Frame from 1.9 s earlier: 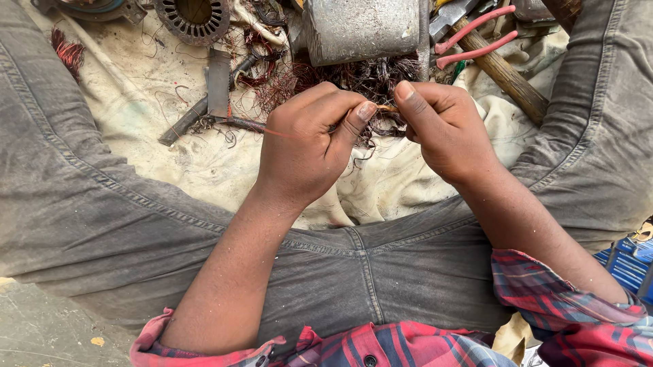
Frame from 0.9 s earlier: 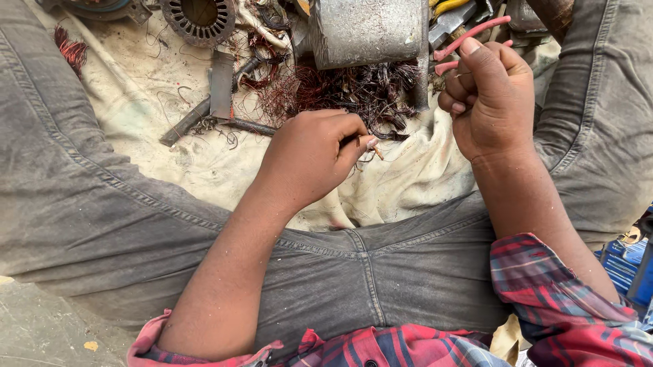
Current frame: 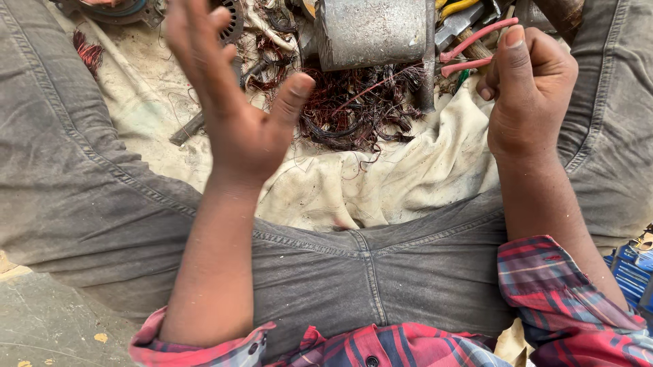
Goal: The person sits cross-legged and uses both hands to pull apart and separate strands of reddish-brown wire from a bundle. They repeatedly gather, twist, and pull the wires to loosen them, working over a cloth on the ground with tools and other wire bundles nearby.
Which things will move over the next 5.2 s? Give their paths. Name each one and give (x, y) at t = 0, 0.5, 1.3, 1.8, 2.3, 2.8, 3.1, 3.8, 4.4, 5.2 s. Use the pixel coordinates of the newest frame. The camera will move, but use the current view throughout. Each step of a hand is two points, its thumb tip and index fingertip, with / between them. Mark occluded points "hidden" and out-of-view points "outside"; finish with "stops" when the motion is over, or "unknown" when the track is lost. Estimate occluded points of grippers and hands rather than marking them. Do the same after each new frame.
twisted dark copper wire bundle: (337, 133) (337, 133) (337, 133) (337, 133) (337, 133) (343, 119) (364, 113) (371, 107) (359, 100) (366, 89)
thin copper wire strand: (398, 74) (383, 60) hidden hidden hidden hidden hidden hidden hidden hidden
left hand: (303, 86)/(201, 7) (364, 95)/(342, 40) (309, 67)/(288, 74) (289, 63)/(283, 53) (319, 92)/(322, 80) (357, 131)/(337, 98) (366, 134)/(357, 104) (367, 101)/(351, 114) (334, 81)/(338, 101) (359, 130)/(328, 107)
right hand: (515, 33)/(506, 85) (435, 84)/(455, 120) (492, 55)/(498, 89) (352, 210)/(356, 206) (361, 144)/(351, 124) (362, 136)/(364, 121) (395, 118)/(389, 114) (371, 122)/(372, 100) (389, 125)/(376, 100) (394, 98)/(376, 105)

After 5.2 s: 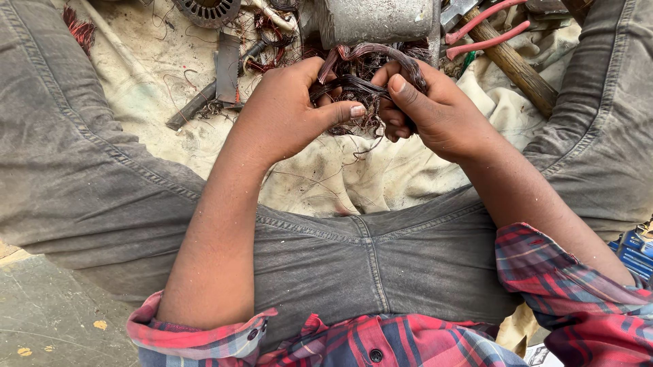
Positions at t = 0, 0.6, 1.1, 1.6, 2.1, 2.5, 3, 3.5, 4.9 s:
twisted dark copper wire bundle: (369, 66) (372, 71) (373, 87) (365, 89) (359, 96) (371, 109) (406, 186) (417, 209) (391, 139)
left hand: (361, 114)/(330, 90) (346, 84)/(338, 71) (363, 100)/(359, 87) (367, 122)/(345, 104) (385, 107)/(345, 111) (373, 87)/(347, 114) (410, 178)/(370, 171) (414, 229)/(374, 198) (376, 147)/(348, 158)
right hand: (398, 79)/(379, 88) (410, 56)/(383, 52) (414, 79)/(382, 53) (374, 102)/(375, 72) (368, 112)/(361, 81) (368, 118)/(375, 134) (422, 200)/(431, 180) (437, 247)/(457, 228) (408, 140)/(396, 133)

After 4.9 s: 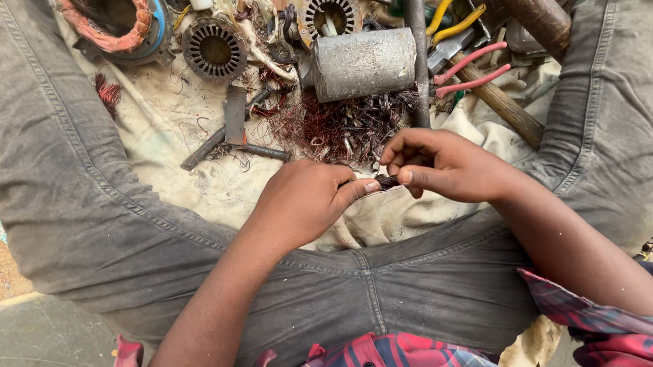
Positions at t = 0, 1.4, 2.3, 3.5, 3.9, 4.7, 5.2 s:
twisted dark copper wire bundle: (385, 181) (354, 120) (366, 157) (341, 171) (369, 157) (362, 130) (343, 101)
left hand: (372, 187)/(347, 196) (325, 137)/(325, 174) (347, 177)/(337, 208) (348, 188)/(331, 196) (331, 158)/(334, 178) (343, 148)/(325, 150) (314, 121)/(315, 133)
right hand: (403, 178)/(392, 170) (375, 175)/(368, 170) (357, 199)/(365, 212) (354, 194)/(357, 187) (359, 203)/(358, 196) (375, 166)/(381, 162) (364, 143)/(363, 139)

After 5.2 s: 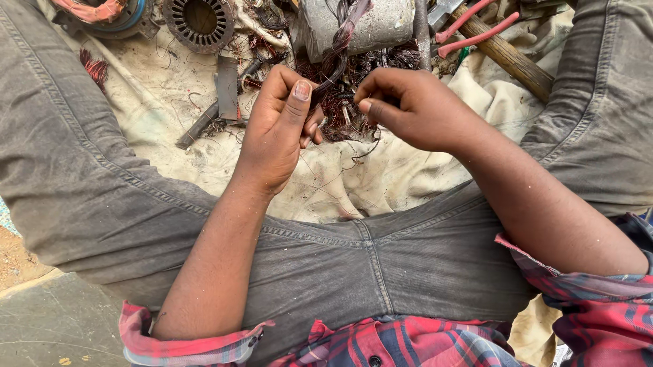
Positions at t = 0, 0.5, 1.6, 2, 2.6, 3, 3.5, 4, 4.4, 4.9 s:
twisted dark copper wire bundle: (335, 61) (333, 60) (325, 50) (366, 77) (367, 84) (340, 55) (379, 83) (382, 116) (379, 139) (362, 148)
small dark copper wire bundle: hidden hidden (463, 50) (393, 118) (394, 96) (389, 94) hidden hidden hidden hidden
left hand: (306, 85)/(308, 99) (316, 94)/(343, 88) (343, 92)/(332, 96) (343, 130)/(349, 93) (376, 107)/(361, 120) (359, 97)/(360, 92) (378, 113)/(358, 135) (378, 121)/(355, 151) (375, 139)/(356, 160) (368, 165)/(340, 156)
right hand: (360, 109)/(359, 105) (415, 82)/(418, 66) (474, 57)/(467, 57) (408, 125)/(403, 122) (383, 104)/(404, 78) (384, 103)/(374, 117) (386, 106)/(394, 124) (391, 133)/(414, 123) (378, 151)/(366, 104) (375, 163)/(369, 145)

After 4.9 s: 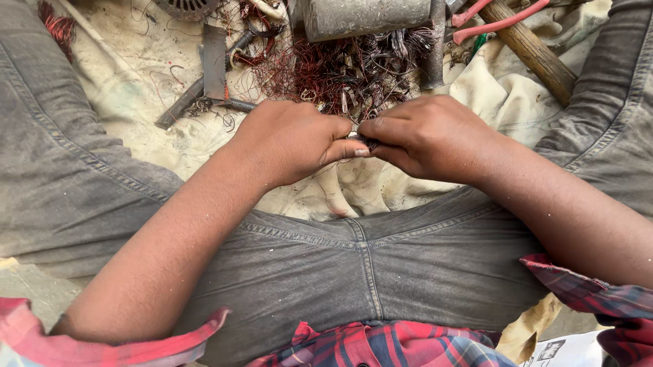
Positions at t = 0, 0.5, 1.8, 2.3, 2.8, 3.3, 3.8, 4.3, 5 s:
twisted dark copper wire bundle: (362, 140) (370, 122) (347, 55) (348, 44) (345, 35) (342, 27) (349, 31) (341, 36) (347, 57)
tangled dark copper wire clump: (380, 65) (380, 65) (390, 73) (392, 70) (385, 66) (388, 62) (385, 72) (381, 59) (385, 68)
left hand: (367, 160)/(337, 146) (383, 142)/(344, 128) (357, 72)/(323, 83) (352, 64)/(327, 77) (349, 56)/(324, 75) (349, 53)/(330, 71) (353, 58)/(327, 73) (349, 55)/(328, 71) (377, 118)/(362, 65)
right hand: (374, 158)/(369, 137) (395, 127)/(383, 99) (427, 89)/(439, 72) (422, 80)/(426, 61) (415, 77)/(426, 57) (430, 73)/(435, 48) (430, 101)/(440, 91) (427, 83)/(433, 78) (423, 95)/(422, 74)

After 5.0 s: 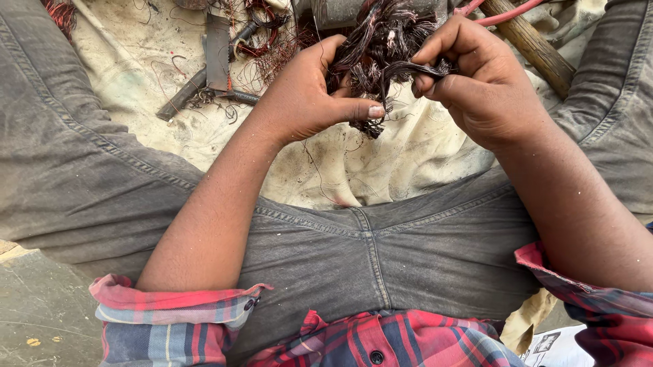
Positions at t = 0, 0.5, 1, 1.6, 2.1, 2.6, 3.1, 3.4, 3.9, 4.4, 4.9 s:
twisted dark copper wire bundle: (353, 49) (358, 72) (354, 72) (358, 67) (372, 75) (364, 47) (361, 38) (362, 33) (355, 32) (362, 33) (318, 12)
tangled dark copper wire clump: (396, 55) (397, 62) (390, 58) (403, 55) (418, 54) (410, 36) (420, 22) (416, 23) (406, 35) (425, 34) outside
left hand: (382, 110)/(367, 57) (387, 125)/(377, 83) (373, 119)/(367, 107) (360, 101)/(356, 100) (389, 111)/(378, 112) (384, 95)/(378, 93) (385, 91)/(380, 76) (383, 87)/(379, 71) (376, 79)/(373, 70) (381, 81)/(373, 76) (346, 42)/(341, 54)
right hand: (427, 87)/(427, 66) (427, 77)/(430, 55) (413, 66)/(401, 52) (436, 65)/(435, 66) (493, 19)/(465, 43) (451, 26)/(423, 28) (413, 59)/(427, 10) (427, 42)/outside (451, 15)/(434, 19) (442, 35)/(422, 25) outside

